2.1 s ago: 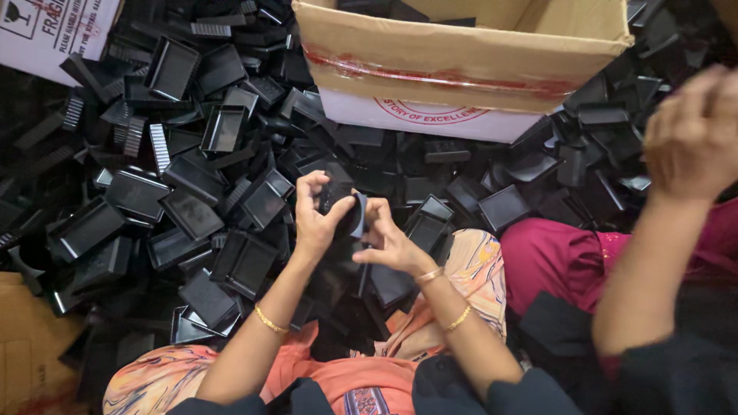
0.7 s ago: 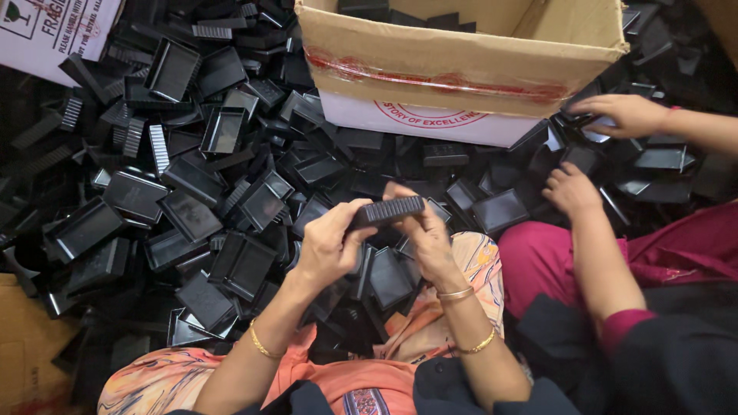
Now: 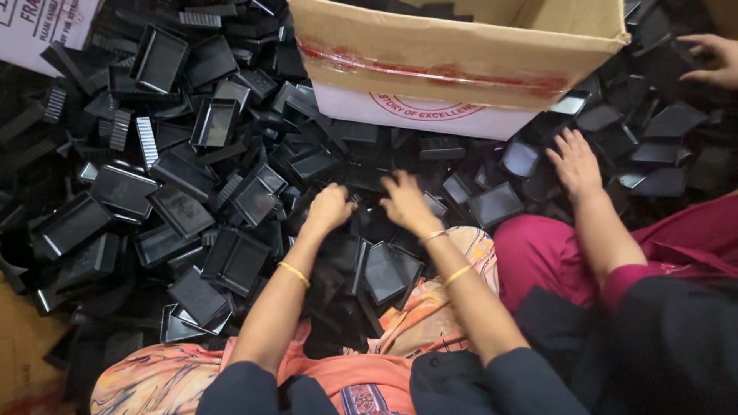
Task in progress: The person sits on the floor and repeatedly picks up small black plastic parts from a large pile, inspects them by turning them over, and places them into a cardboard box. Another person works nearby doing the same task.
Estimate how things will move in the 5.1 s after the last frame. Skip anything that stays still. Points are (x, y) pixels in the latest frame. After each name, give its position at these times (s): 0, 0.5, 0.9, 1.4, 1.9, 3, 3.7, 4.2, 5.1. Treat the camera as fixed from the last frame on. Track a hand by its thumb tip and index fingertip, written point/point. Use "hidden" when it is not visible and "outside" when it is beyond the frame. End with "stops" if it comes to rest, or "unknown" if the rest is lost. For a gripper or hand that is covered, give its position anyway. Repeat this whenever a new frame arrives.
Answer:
black plastic case: hidden (360, 193) (361, 224) (374, 223) (382, 223) (390, 229) hidden hidden hidden
black plastic case: hidden hidden hidden hidden hidden hidden (359, 264) (325, 222) (361, 233)
left hand: (356, 206)/(345, 198) (281, 193)/(265, 193) (341, 220)/(331, 208) (383, 236)/(361, 214) (390, 252)/(375, 210) (383, 291)/(369, 226) (352, 273)/(364, 232) (322, 239)/(300, 219) (358, 272)/(351, 233)
right hand: (381, 199)/(380, 177) (365, 244)/(352, 224) (380, 239)/(373, 216) (403, 220)/(396, 186) (402, 239)/(399, 190) (425, 225)/(425, 185) (438, 115)/(435, 94) (379, 229)/(375, 208) (387, 273)/(383, 240)

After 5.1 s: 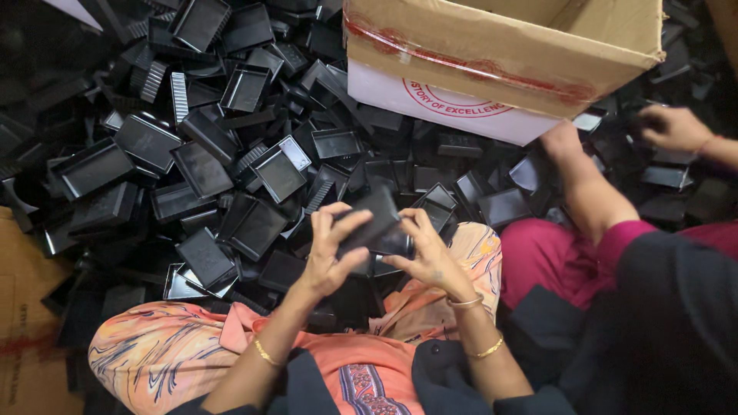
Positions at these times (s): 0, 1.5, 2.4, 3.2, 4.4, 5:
black plastic case: (371, 219) (387, 231) hidden hidden hidden hidden
black plastic case: hidden hidden (297, 196) (374, 221) outside hidden
left hand: (365, 255)/(363, 216) (374, 248)/(371, 217) (277, 203)/(273, 189) (369, 261)/(367, 229) (308, 201)/(306, 189) (340, 184)/(335, 168)
right hand: (389, 262)/(391, 229) (416, 232)/(412, 209) (361, 251)/(360, 202) (378, 254)/(401, 192) (426, 133)/(440, 105) (373, 194)/(390, 174)

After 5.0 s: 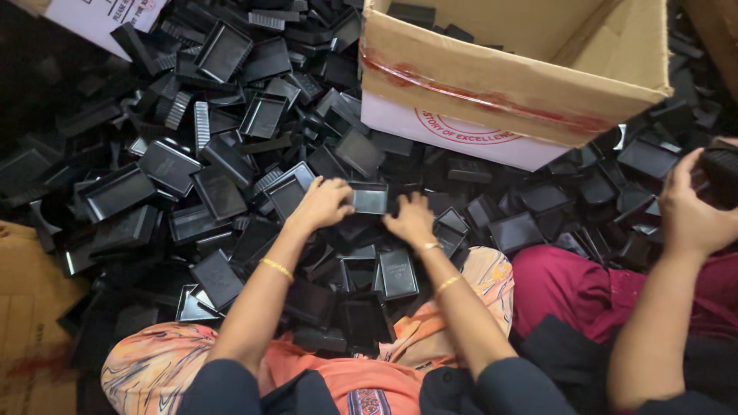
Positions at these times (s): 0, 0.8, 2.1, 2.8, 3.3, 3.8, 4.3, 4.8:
black plastic case: hidden (392, 228) (389, 202) hidden hidden hidden hidden hidden
ribbed black plastic case: hidden hidden hidden hidden (446, 214) (416, 256) (423, 248) (418, 253)
left hand: (350, 205)/(346, 189) (349, 216)/(341, 203) (367, 217)/(363, 185) (358, 192)/(353, 164) (348, 131)/(347, 127) (413, 243)/(415, 213) (435, 277)/(419, 231) (421, 288)/(415, 254)
right hand: (382, 215)/(399, 196) (408, 237)/(419, 200) (433, 203)/(429, 183) (382, 199)/(395, 184) (433, 244)/(445, 241) (451, 220)/(441, 221) (481, 258)/(455, 208) (468, 291)/(452, 216)

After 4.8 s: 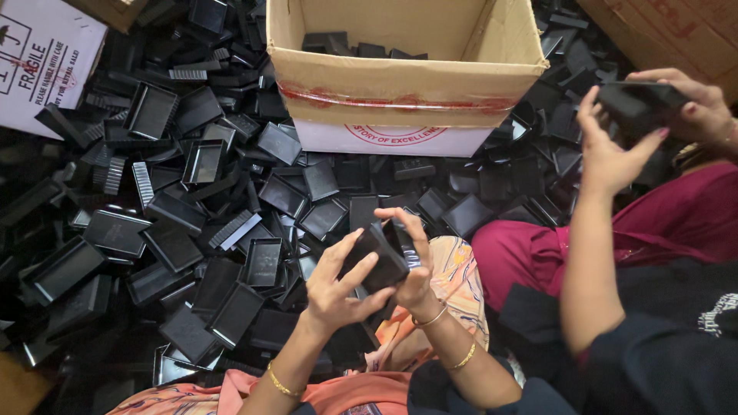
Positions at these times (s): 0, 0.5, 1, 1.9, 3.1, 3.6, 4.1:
ribbed black plastic case: (383, 254) (390, 249) (375, 223) (327, 46) stops
black plastic case half: hidden hidden hidden hidden hidden (309, 214) (326, 207)
left hand: (388, 285)/(371, 254) (392, 287)/(385, 243) (353, 242)/(341, 220) (320, 245)/(309, 216) (272, 216)/(262, 197) (318, 241)/(297, 208) (341, 221)/(317, 198)
right hand: (425, 275)/(398, 210) (419, 264)/(395, 212) (393, 230)/(396, 202) (381, 228)/(389, 195) (388, 273)/(385, 235) (388, 340)/(357, 303) (379, 284)/(380, 231)

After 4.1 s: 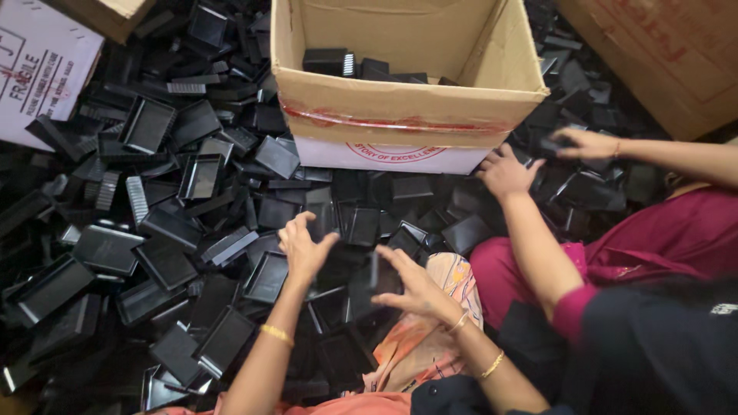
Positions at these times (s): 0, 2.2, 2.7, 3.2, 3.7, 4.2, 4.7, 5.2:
black plastic tray: hidden (386, 238) (395, 253) (419, 243) (446, 251) (395, 266) (386, 247) (390, 251)
right hand: (376, 301)/(378, 247) (386, 260)/(385, 224) (396, 277)/(404, 241) (412, 268)/(447, 218) (438, 268)/(469, 223) (407, 284)/(410, 229) (389, 287)/(404, 217) (383, 292)/(403, 216)

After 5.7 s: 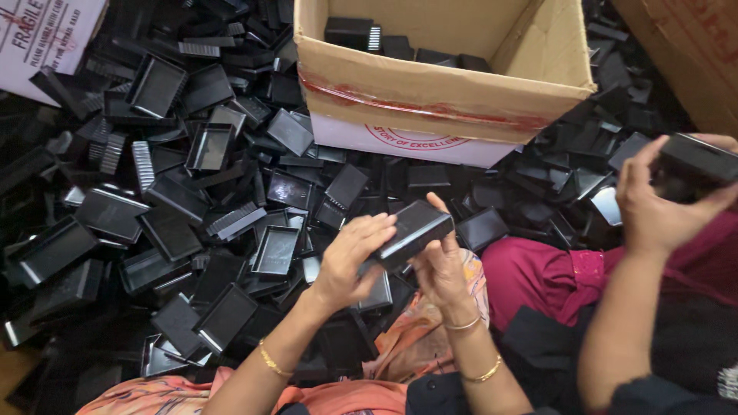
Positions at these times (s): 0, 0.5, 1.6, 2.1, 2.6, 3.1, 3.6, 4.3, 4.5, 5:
black plastic tray: (412, 233) (488, 34) hidden hidden hidden hidden hidden hidden hidden hidden
ribbed black plastic case: hidden hidden (370, 226) (391, 222) (378, 215) (380, 222) (511, 21) hidden hidden hidden
black plastic tray: hidden hidden hidden hidden hidden hidden hidden (367, 234) (389, 246) (387, 262)
black plastic case half: hidden hidden hidden hidden hidden hidden hidden (272, 229) (271, 253) (327, 210)
left hand: (385, 273)/(389, 228) (311, 158)/(314, 141) (372, 259)/(356, 216) (389, 263)/(371, 220) (358, 243)/(344, 208) (347, 236)/(334, 208) (263, 206)/(254, 196) (272, 261)/(262, 235) (295, 231)/(280, 216) (326, 240)/(314, 207)
right hand: (413, 249)/(425, 202) (419, 141)/(412, 122) (400, 235)/(384, 190) (426, 207)/(393, 194) (385, 219)/(390, 191) (388, 232)/(406, 212) (374, 180)/(359, 164) (370, 254)/(368, 214) (389, 266)/(396, 216) (402, 272)/(406, 220)

